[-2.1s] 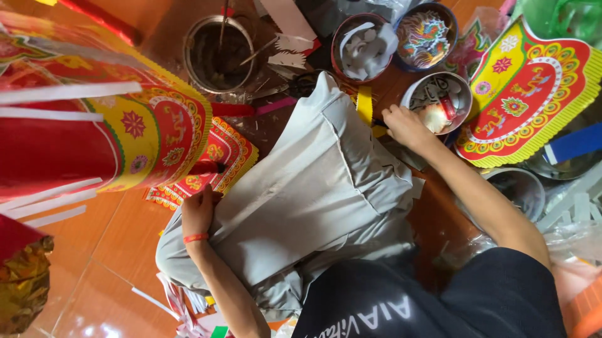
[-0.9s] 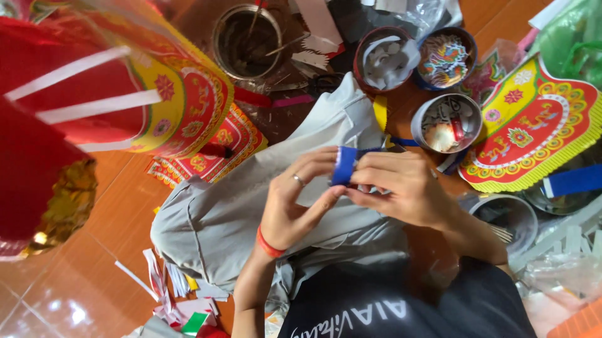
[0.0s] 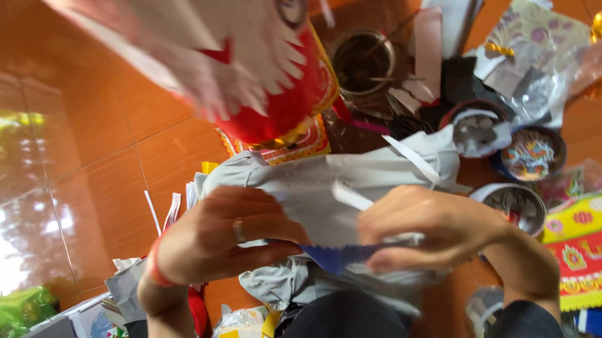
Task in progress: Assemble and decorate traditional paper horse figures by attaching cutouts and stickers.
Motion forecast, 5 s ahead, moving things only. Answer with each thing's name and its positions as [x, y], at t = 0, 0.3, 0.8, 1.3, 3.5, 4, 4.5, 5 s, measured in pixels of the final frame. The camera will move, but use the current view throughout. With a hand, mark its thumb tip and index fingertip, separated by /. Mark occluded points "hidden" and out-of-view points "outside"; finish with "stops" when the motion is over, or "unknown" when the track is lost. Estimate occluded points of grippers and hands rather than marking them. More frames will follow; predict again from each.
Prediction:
blue serrated paper strip: [337, 255] [330, 209] [297, 142] [303, 146] [375, 179] [358, 169] [345, 171] [340, 149]
left hand: [288, 255]/[296, 239] [210, 242]/[194, 223] [162, 181]/[153, 175] [151, 165]/[144, 159] [197, 65]/[181, 46] [201, 59]/[189, 43] [196, 70]/[189, 72] [223, 85]/[212, 64]
right hand: [381, 269]/[381, 260] [441, 195]/[435, 181] [431, 75]/[433, 68] [400, 50]/[397, 32] [551, 99]/[530, 78] [501, 99]/[477, 79] [403, 50]/[383, 35] [366, 47]/[342, 30]

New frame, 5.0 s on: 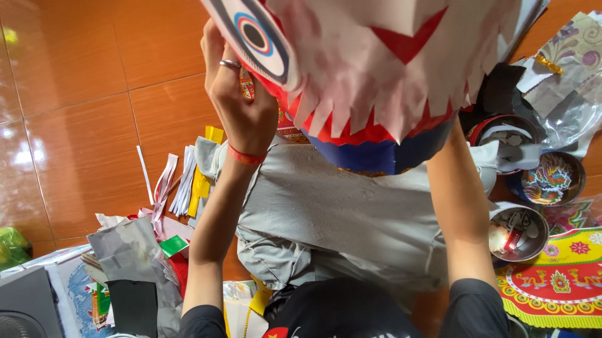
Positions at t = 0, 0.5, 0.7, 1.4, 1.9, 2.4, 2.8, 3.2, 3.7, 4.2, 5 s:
red paper horse: [372, 80] [372, 80] [372, 80] [347, 57] [323, 45] [340, 19] outside outside outside outside [259, 13]
blue serrated paper strip: [381, 158] [393, 145] [384, 128] [362, 129] [382, 116] [406, 112] [299, 104] [256, 105] [196, 62] [202, 90] [127, 56]
left hand: [266, 63]/[259, 36] [258, 73]/[243, 17] [259, 73]/[240, 19] [266, 67]/[256, 21] [256, 81]/[218, 14] [267, 100]/[232, 36] [302, 127]/[285, 103] [296, 115]/[290, 107] [259, 92]/[253, 83] [266, 99]/[262, 93] [252, 131]/[250, 135]
right hand: [432, 42]/[406, 13] [394, 51]/[391, 17] [396, 51]/[398, 21] [388, 28]/[394, 1] [370, 32]/[379, 5] [355, 51]/[368, 13] [363, 68]/[353, 60] [362, 78]/[345, 74] [343, 94]/[343, 73] [328, 109]/[325, 98] [485, 162]/[481, 156]

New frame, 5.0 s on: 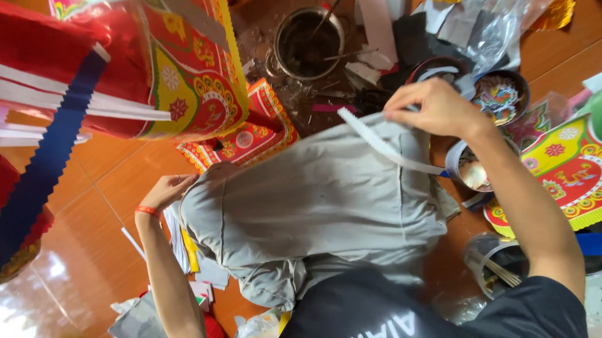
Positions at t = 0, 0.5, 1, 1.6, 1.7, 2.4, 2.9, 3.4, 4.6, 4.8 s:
red paper horse: [127, 75] [127, 75] [127, 75] [127, 75] [127, 75] [127, 75] [93, 134] [115, 122] [161, 103] [162, 103]
blue serrated paper strip: [42, 164] [42, 164] [42, 164] [42, 164] [42, 164] [42, 164] [115, 195] [119, 191] [214, 159] [214, 156]
white serrated paper strip: [386, 150] [400, 99] [418, 95] [428, 96] [407, 101] hidden hidden hidden hidden hidden
wooden glue brush: [350, 54] [350, 54] [350, 54] [350, 54] [350, 54] [340, 60] [334, 63] [328, 45] [300, 153] [302, 150]
left hand: [195, 177]/[198, 180] [185, 179]/[199, 179] [175, 183]/[192, 179] [173, 181]/[188, 175] [173, 181]/[189, 177] [171, 190]/[189, 185] [146, 167]/[146, 164] [190, 148]/[181, 141] [189, 149]/[183, 133] [185, 149]/[178, 132]
right hand: [391, 116]/[388, 112] [413, 88]/[411, 84] [441, 97]/[439, 88] [427, 99]/[426, 91] [401, 80]/[402, 71] [341, 72]/[341, 71] [349, 63]/[355, 62] [357, 60]/[358, 63] [332, 188]/[320, 196] [334, 188]/[322, 196]

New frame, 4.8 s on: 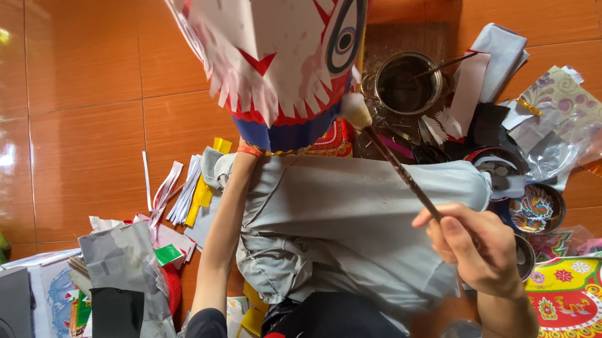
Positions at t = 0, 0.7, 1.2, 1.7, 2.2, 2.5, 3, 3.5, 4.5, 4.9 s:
red paper horse: [277, 70] [385, 59] [388, 52] [385, 61] [316, 82] [238, 81] [244, 80] [326, 63] stops
blue serrated paper strip: [280, 136] [435, 124] [438, 124] [430, 132] [318, 138] [246, 149] [198, 140] hidden hidden hidden
wooden glue brush: [404, 175] [362, 241] [371, 177] [361, 182] [397, 127] [411, 105] [422, 119] [433, 133] stops
left hand: [266, 118]/[268, 100] [298, 119]/[290, 111] [300, 122]/[289, 116] [294, 123]/[288, 112] [275, 122]/[274, 120] [272, 134]/[280, 141] [283, 123]/[277, 116] [284, 136]/[278, 128] [250, 127]/[251, 127] [202, 182]/[220, 179]
right hand: [446, 222]/[423, 222] [398, 286]/[384, 271] [384, 248]/[357, 246] [382, 257]/[356, 259] [510, 178]/[492, 186] [429, 119]/[427, 122] [490, 158]/[485, 152] [492, 264]/[495, 261] [498, 248]/[491, 241] [465, 250]/[460, 243]

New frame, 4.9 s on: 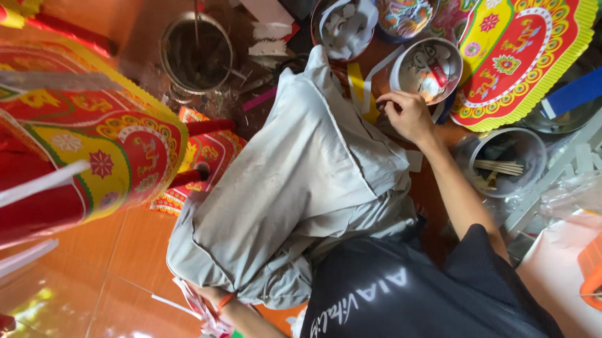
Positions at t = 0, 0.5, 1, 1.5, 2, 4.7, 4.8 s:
left hand: [181, 280]/[193, 259] [202, 289]/[212, 286] [226, 299]/[220, 300] [215, 307]/[208, 304] [201, 299]/[195, 293] [194, 285]/[183, 289] [195, 278]/[184, 285]
right hand: [388, 100]/[379, 99] [395, 123]/[392, 127] [361, 111]/[358, 102] [294, 144]/[292, 146] [301, 154]/[306, 153] unknown

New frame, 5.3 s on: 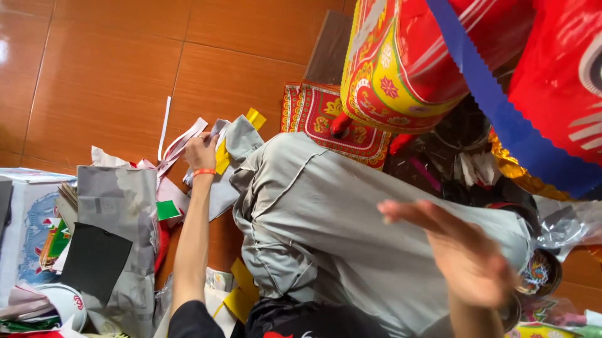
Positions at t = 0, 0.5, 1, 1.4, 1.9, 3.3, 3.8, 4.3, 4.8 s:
small bunch of thin white paper strips: [214, 134] [277, 195] [330, 205] [350, 206] [360, 216] [341, 198] [269, 125] [224, 159] [234, 179]
left hand: [217, 136]/[210, 135] [283, 190]/[283, 182] [333, 216]/[331, 192] [342, 216]/[344, 203] [353, 243]/[353, 231] [330, 194]/[328, 182] [194, 165]/[189, 157] [200, 175]/[194, 167] [243, 188]/[231, 186]
right hand: [515, 266]/[424, 210] [338, 206]/[331, 177] [346, 205]/[346, 199] [359, 208]/[363, 193] [360, 250]/[376, 214] [352, 189]/[359, 180] [282, 105]/[280, 101] [240, 134]/[234, 132] [277, 178]/[271, 172]

